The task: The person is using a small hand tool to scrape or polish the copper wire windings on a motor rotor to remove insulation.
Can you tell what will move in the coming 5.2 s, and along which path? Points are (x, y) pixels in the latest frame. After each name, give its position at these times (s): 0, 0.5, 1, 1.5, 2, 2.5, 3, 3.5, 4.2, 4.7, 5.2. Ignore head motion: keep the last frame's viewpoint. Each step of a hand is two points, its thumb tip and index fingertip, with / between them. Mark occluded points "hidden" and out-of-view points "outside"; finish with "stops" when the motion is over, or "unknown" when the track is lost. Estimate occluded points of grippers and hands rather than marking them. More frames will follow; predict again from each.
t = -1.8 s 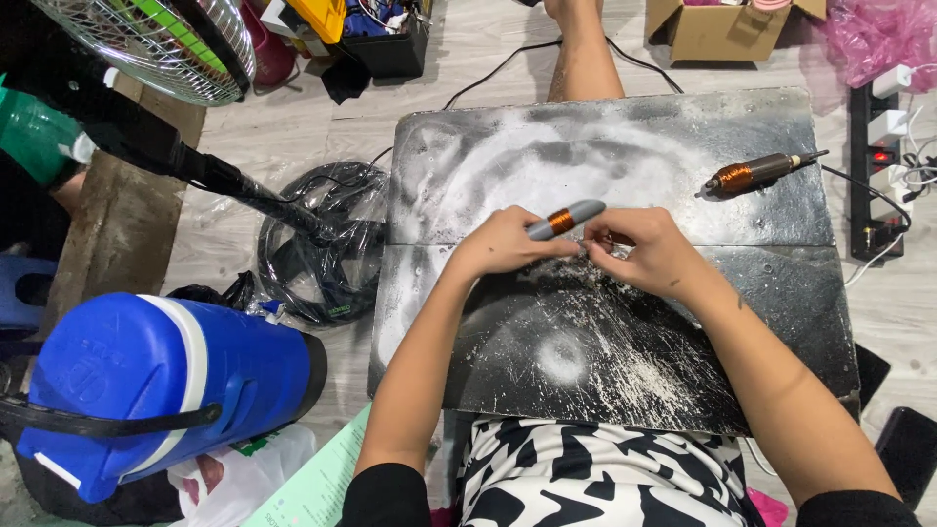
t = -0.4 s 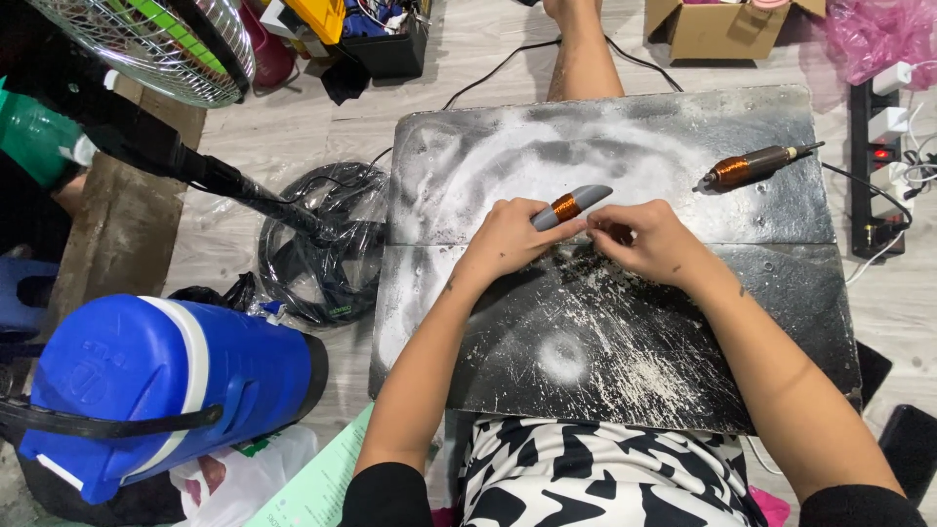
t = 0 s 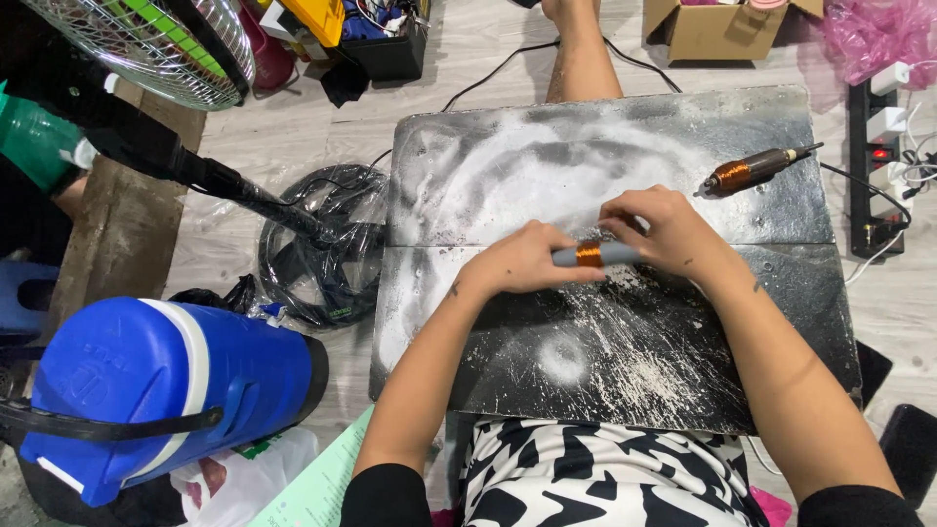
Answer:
grey hand tool wrapped with copper wire: (589, 255) (570, 211) (593, 268) (568, 219) (589, 263) (569, 220) (577, 226) (588, 244) (568, 218) (595, 258) (566, 203)
left hand: (598, 273)/(566, 277) (590, 247)/(548, 248) (596, 282)/(560, 284) (586, 249)/(539, 256) (594, 279)/(554, 283) (568, 242)/(542, 240) (588, 244)/(546, 256) (594, 259)/(563, 262) (579, 233)/(539, 248) (599, 275)/(562, 269) (585, 240)/(541, 225)
right hand: (613, 221)/(603, 219) (598, 247)/(597, 240) (612, 223)/(608, 221) (595, 249)/(587, 241) (601, 226)/(594, 223) (591, 244)/(584, 241) (602, 234)/(588, 227) (602, 235)/(596, 236) (592, 236)/(579, 231) (614, 221)/(607, 218) (594, 235)/(588, 229)

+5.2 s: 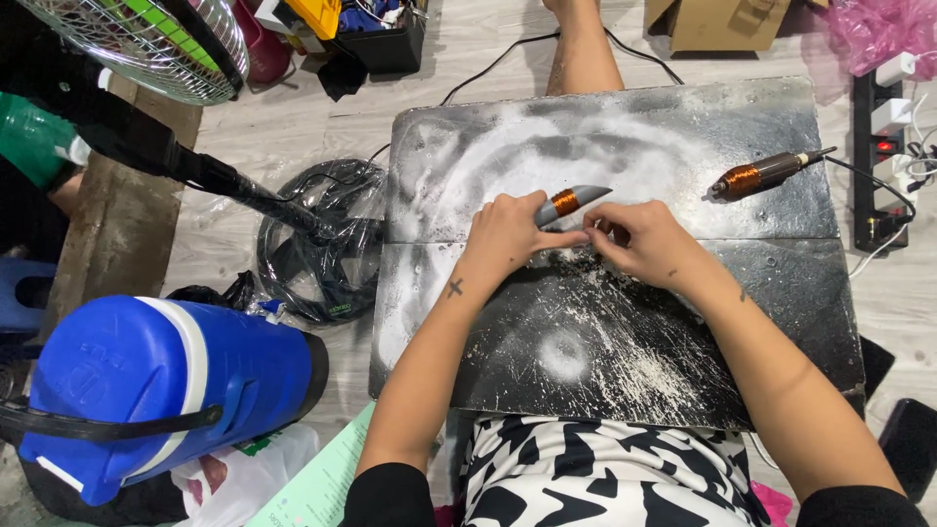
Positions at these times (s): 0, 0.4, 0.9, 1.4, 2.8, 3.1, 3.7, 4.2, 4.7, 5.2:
grey hand tool wrapped with copper wire: (565, 202) (584, 240) (595, 253) (580, 215) (597, 239) (579, 208) (591, 241) (586, 233) (564, 201) (579, 229)
left hand: (584, 239)/(540, 225) (593, 260)/(553, 252) (598, 276)/(561, 258) (587, 249)/(548, 227) (604, 262)/(565, 253) (594, 245)/(547, 223) (594, 264)/(559, 244) (596, 254)/(562, 232) (579, 239)/(533, 219) (592, 247)/(552, 255)
right hand: (593, 234)/(587, 229) (596, 228)/(589, 225) (608, 220)/(606, 217) (601, 229)/(593, 223) (614, 230)/(612, 226) (607, 240)/(602, 231) (612, 220)/(606, 213) (604, 232)/(595, 227) (591, 234)/(589, 229) (599, 225)/(596, 217)

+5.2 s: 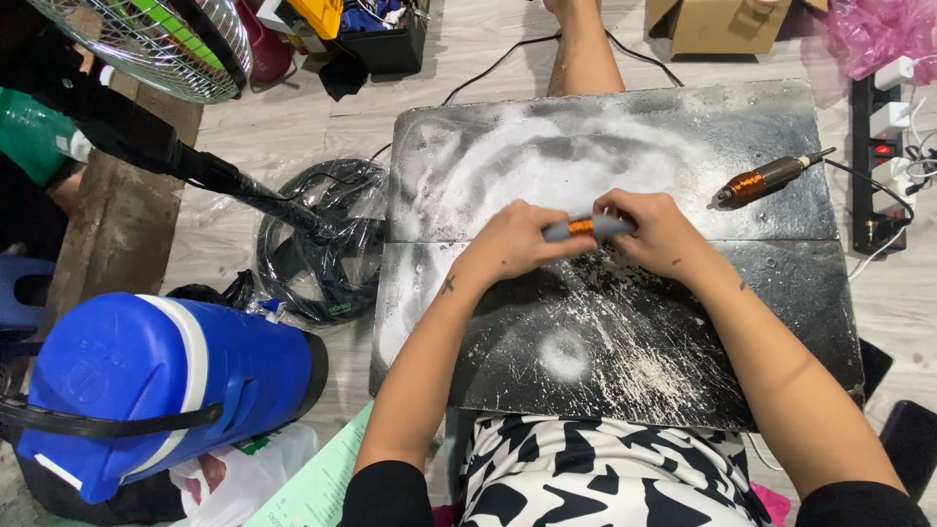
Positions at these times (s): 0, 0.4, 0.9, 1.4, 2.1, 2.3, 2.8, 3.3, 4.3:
grey hand tool wrapped with copper wire: (581, 227) (592, 245) (571, 211) (598, 249) (589, 214) (582, 204) (592, 237) (591, 235) (572, 214)
left hand: (594, 244)/(553, 253) (593, 263)/(559, 258) (582, 242)/(545, 220) (597, 265)/(560, 256) (599, 234)/(558, 230) (597, 219)/(552, 226) (596, 237)/(555, 237) (599, 231)/(554, 232) (587, 232)/(546, 242)

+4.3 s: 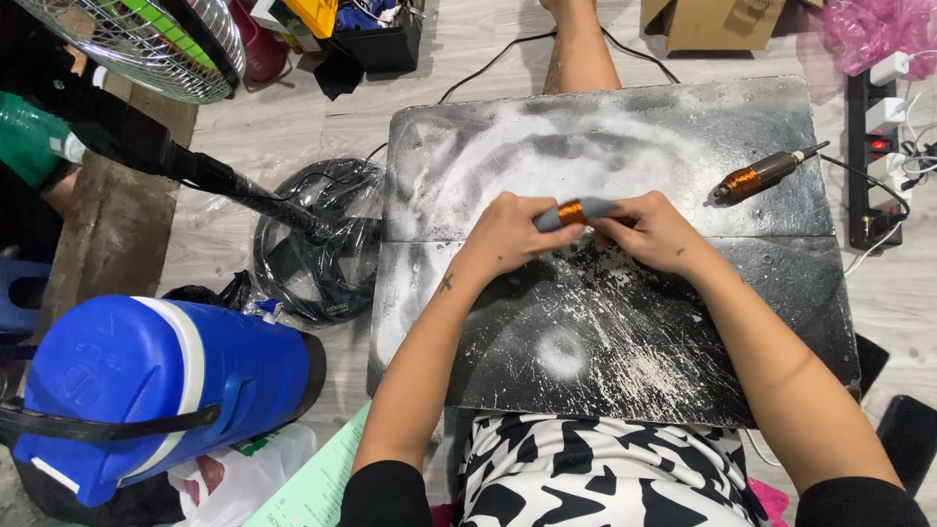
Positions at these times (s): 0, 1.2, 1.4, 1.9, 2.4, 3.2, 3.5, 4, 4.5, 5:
grey hand tool wrapped with copper wire: (570, 214) (563, 214) (569, 211) (601, 280) (600, 322) (588, 201) (584, 153) (567, 138) (592, 157) (700, 70)
brown rotor with copper windings: (756, 179) (756, 179) (756, 179) (756, 179) (756, 179) (756, 179) (756, 179) (756, 179) (756, 179) (686, 51)
black paint-stained lap table: (608, 246) (608, 246) (608, 246) (622, 238) (619, 234) (614, 146) (600, 111) (580, 103) (599, 174) (575, 199)
left hand: (584, 231)/(543, 242) (572, 222)/(536, 245) (578, 220)/(539, 236) (612, 296)/(568, 294) (617, 330)/(581, 335) (606, 209)/(569, 229) (601, 163)/(562, 184) (586, 143)/(551, 171) (616, 171)/(567, 185) (712, 75)/(668, 74)
right hand: (600, 223)/(584, 221) (601, 241)/(598, 231) (615, 271)/(612, 247) (663, 427)/(647, 377) (661, 416)/(642, 367) (650, 299)/(642, 273) (648, 242)/(650, 221) (626, 258)/(652, 270) (626, 265)/(647, 271) (673, 269)/(686, 267)

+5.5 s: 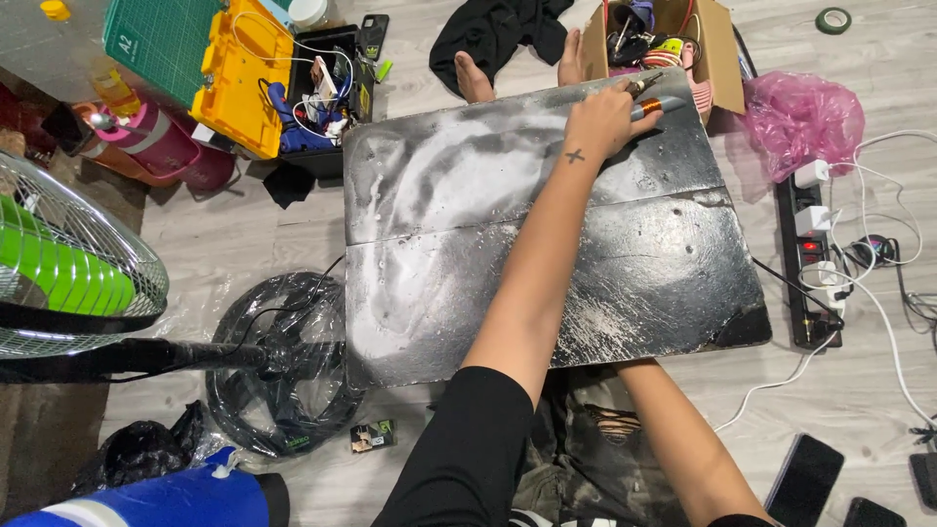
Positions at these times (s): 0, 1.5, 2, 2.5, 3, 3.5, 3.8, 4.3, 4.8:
grey hand tool wrapped with copper wire: (650, 107) (462, 195) (446, 202) (442, 244) (441, 314) (453, 319) (423, 274) (539, 278) (548, 265)
brown rotor with copper windings: (630, 88) (666, 74) (666, 74) (666, 74) (666, 74) (666, 74) (746, 242) (696, 215) (707, 213)
black paint-stained lap table: (548, 218) (586, 171) (585, 169) (588, 207) (596, 280) (598, 313) stops
left hand: (659, 114)/(618, 106) (476, 201)/(470, 196) (453, 213)/(461, 207) (448, 253)/(457, 251) (450, 322)/(466, 308) (464, 336)/(470, 321) (432, 291)/(443, 279) (559, 298)/(541, 274) (561, 277)/(531, 270)
right hand: (661, 308)/(669, 300) (743, 206)/(760, 175) (726, 208)/(760, 182) (738, 253)/(774, 222) (757, 332)/(796, 300) (771, 299)/(788, 232) (761, 248)/(737, 217) (693, 223)/(688, 183) (590, 283)/(573, 278)

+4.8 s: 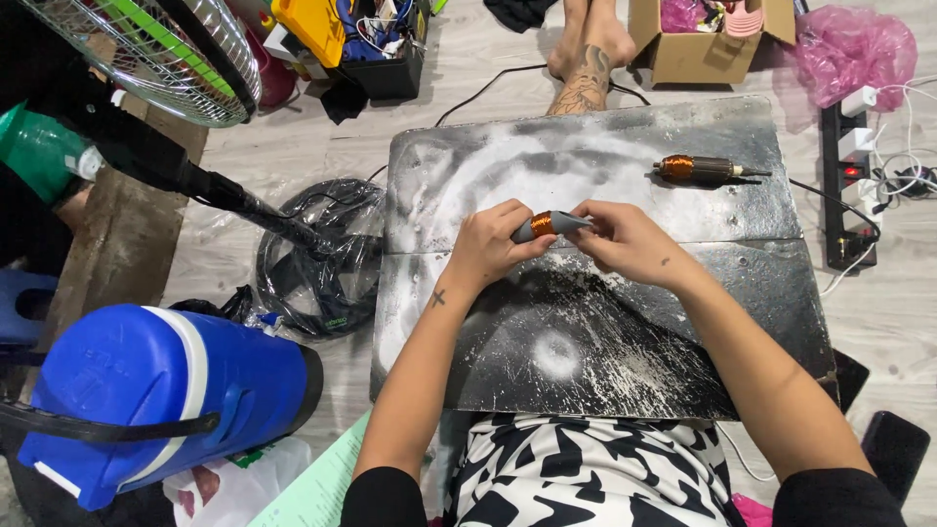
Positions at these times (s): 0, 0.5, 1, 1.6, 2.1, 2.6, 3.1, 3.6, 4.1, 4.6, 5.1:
grey hand tool wrapped with copper wire: (542, 224) (562, 248) (570, 240) (551, 229) (579, 256) (546, 218) (581, 262) (548, 216) (563, 244) (571, 242) (555, 225)
left hand: (554, 233)/(526, 231) (568, 265)/(537, 254) (571, 257)/(541, 244) (552, 252)/(526, 236) (579, 275)/(550, 249) (558, 247)/(519, 229) (573, 283)/(550, 254) (559, 246)/(523, 232) (568, 268)/(538, 262) (570, 267)/(546, 248) (562, 251)/(535, 254)
right hand: (582, 239)/(565, 235) (589, 239)/(579, 233) (582, 231)/(587, 230) (570, 240)/(565, 236) (584, 226)/(588, 221) (570, 242)/(568, 237) (581, 233)/(585, 229) (569, 246)/(564, 239) (580, 237)/(574, 227) (581, 233)/(579, 234) (575, 240)/(570, 234)

